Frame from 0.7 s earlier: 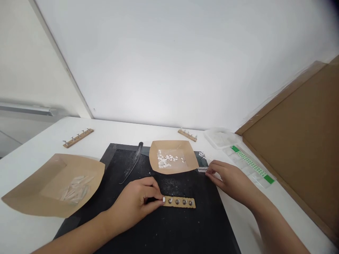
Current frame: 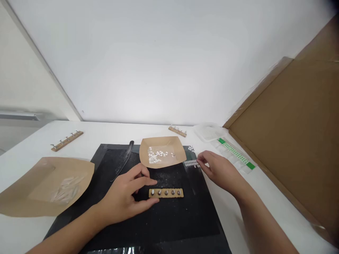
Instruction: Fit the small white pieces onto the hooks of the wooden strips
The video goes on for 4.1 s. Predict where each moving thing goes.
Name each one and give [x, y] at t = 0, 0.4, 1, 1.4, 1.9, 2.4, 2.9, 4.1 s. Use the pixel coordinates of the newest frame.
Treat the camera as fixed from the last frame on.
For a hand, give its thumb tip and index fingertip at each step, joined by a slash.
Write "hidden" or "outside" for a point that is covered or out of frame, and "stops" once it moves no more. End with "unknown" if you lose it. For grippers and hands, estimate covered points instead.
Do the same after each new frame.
small white adhesive dot: [198, 162] hidden hidden hidden [168, 192] stops
left hand: [153, 197]/[157, 184] [167, 196]/[171, 192] [168, 193]/[171, 195] [167, 194]/[169, 196] [163, 192]/[165, 192] stops
right hand: [200, 161]/[201, 165] [184, 186]/[183, 188] [178, 190]/[178, 193] [177, 192]/[177, 193] [172, 189]/[175, 194] stops

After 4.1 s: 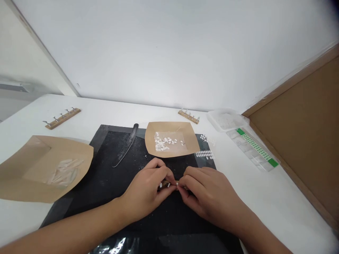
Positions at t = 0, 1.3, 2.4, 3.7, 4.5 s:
right hand: [183, 184]/[185, 189] [183, 185]/[186, 186] [178, 185]/[185, 190] [182, 191]/[184, 184] [192, 194]/[192, 185]

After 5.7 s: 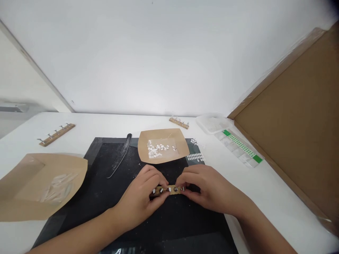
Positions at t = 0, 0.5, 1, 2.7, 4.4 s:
wooden strip with five metal hooks: [169, 190] [169, 190] [168, 190] [164, 195] [164, 195]
left hand: [167, 190]/[168, 191] [162, 189]/[164, 197] [163, 190]/[163, 195] [120, 158]/[118, 163] [131, 154]/[127, 146]
right hand: [185, 189]/[179, 190] [184, 189]/[180, 192] [186, 191]/[181, 188] [189, 173]/[192, 175] [49, 171]/[44, 173]

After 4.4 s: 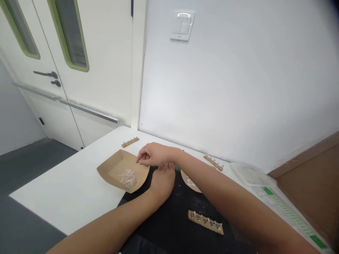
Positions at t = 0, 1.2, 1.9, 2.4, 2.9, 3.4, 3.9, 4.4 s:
curved black nail file: hidden hidden [192, 175] [195, 177] [198, 181] [198, 182] stops
clear artificial nail tip: [140, 162] hidden [203, 201] [204, 206] [203, 207] [203, 203] [203, 201] [202, 201]
left hand: [174, 175]/[171, 167] [173, 166]/[172, 161] [204, 212]/[206, 191] [201, 213]/[204, 203] [203, 215]/[207, 205] [199, 210]/[207, 203] [198, 205]/[206, 200] [195, 202]/[205, 201]
right hand: [141, 165]/[136, 165] [150, 154]/[147, 153] [207, 196]/[203, 190] [203, 206]/[204, 204] [204, 208]/[204, 206] [205, 205]/[204, 203] [204, 201]/[202, 200] [203, 200]/[199, 200]

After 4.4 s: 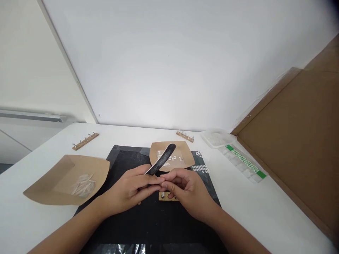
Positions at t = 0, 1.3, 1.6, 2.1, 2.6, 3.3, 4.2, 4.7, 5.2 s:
curved black nail file: [156, 168] [81, 154] [80, 157] [110, 143] [152, 144] [157, 155] [156, 152] [158, 155] [169, 163]
clear artificial nail tip: [162, 184] [179, 173] [177, 176] [173, 178] [179, 168] [166, 150] [167, 164] [174, 154] [176, 161]
left hand: [155, 188]/[166, 183] [82, 165]/[84, 166] [79, 168]/[81, 170] [112, 149]/[114, 153] [155, 148]/[156, 136] [160, 157]/[164, 167] [154, 157]/[160, 146] [156, 160]/[163, 150] [165, 169]/[175, 160]
right hand: [161, 184]/[160, 184] [179, 168]/[182, 173] [177, 173]/[180, 175] [173, 177]/[178, 178] [182, 165]/[183, 171] [169, 149]/[172, 155] [167, 161]/[170, 165] [177, 155]/[175, 160] [179, 161]/[177, 164]

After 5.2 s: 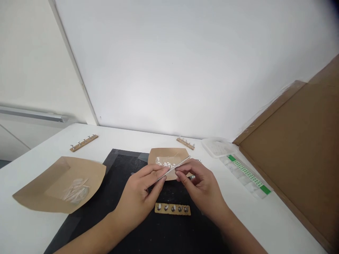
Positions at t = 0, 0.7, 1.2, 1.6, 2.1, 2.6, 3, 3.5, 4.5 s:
curved black nail file: [167, 172] [168, 175] [167, 175] [164, 172] stops
clear artificial nail tip: [175, 170] [174, 170] [174, 170] [172, 167] [172, 160] [172, 163] [165, 170] [167, 168] [168, 164]
left hand: [163, 179]/[174, 170] [166, 181]/[175, 174] [166, 180]/[174, 172] [164, 176]/[169, 177] [160, 173]/[167, 172] [160, 174]/[167, 174] [159, 174]/[165, 176] [159, 176]/[166, 173] [158, 177]/[167, 173]
right hand: [178, 171]/[176, 173] [179, 172]/[174, 172] [179, 171]/[175, 173] [175, 166]/[175, 176] [174, 162]/[174, 172] stops

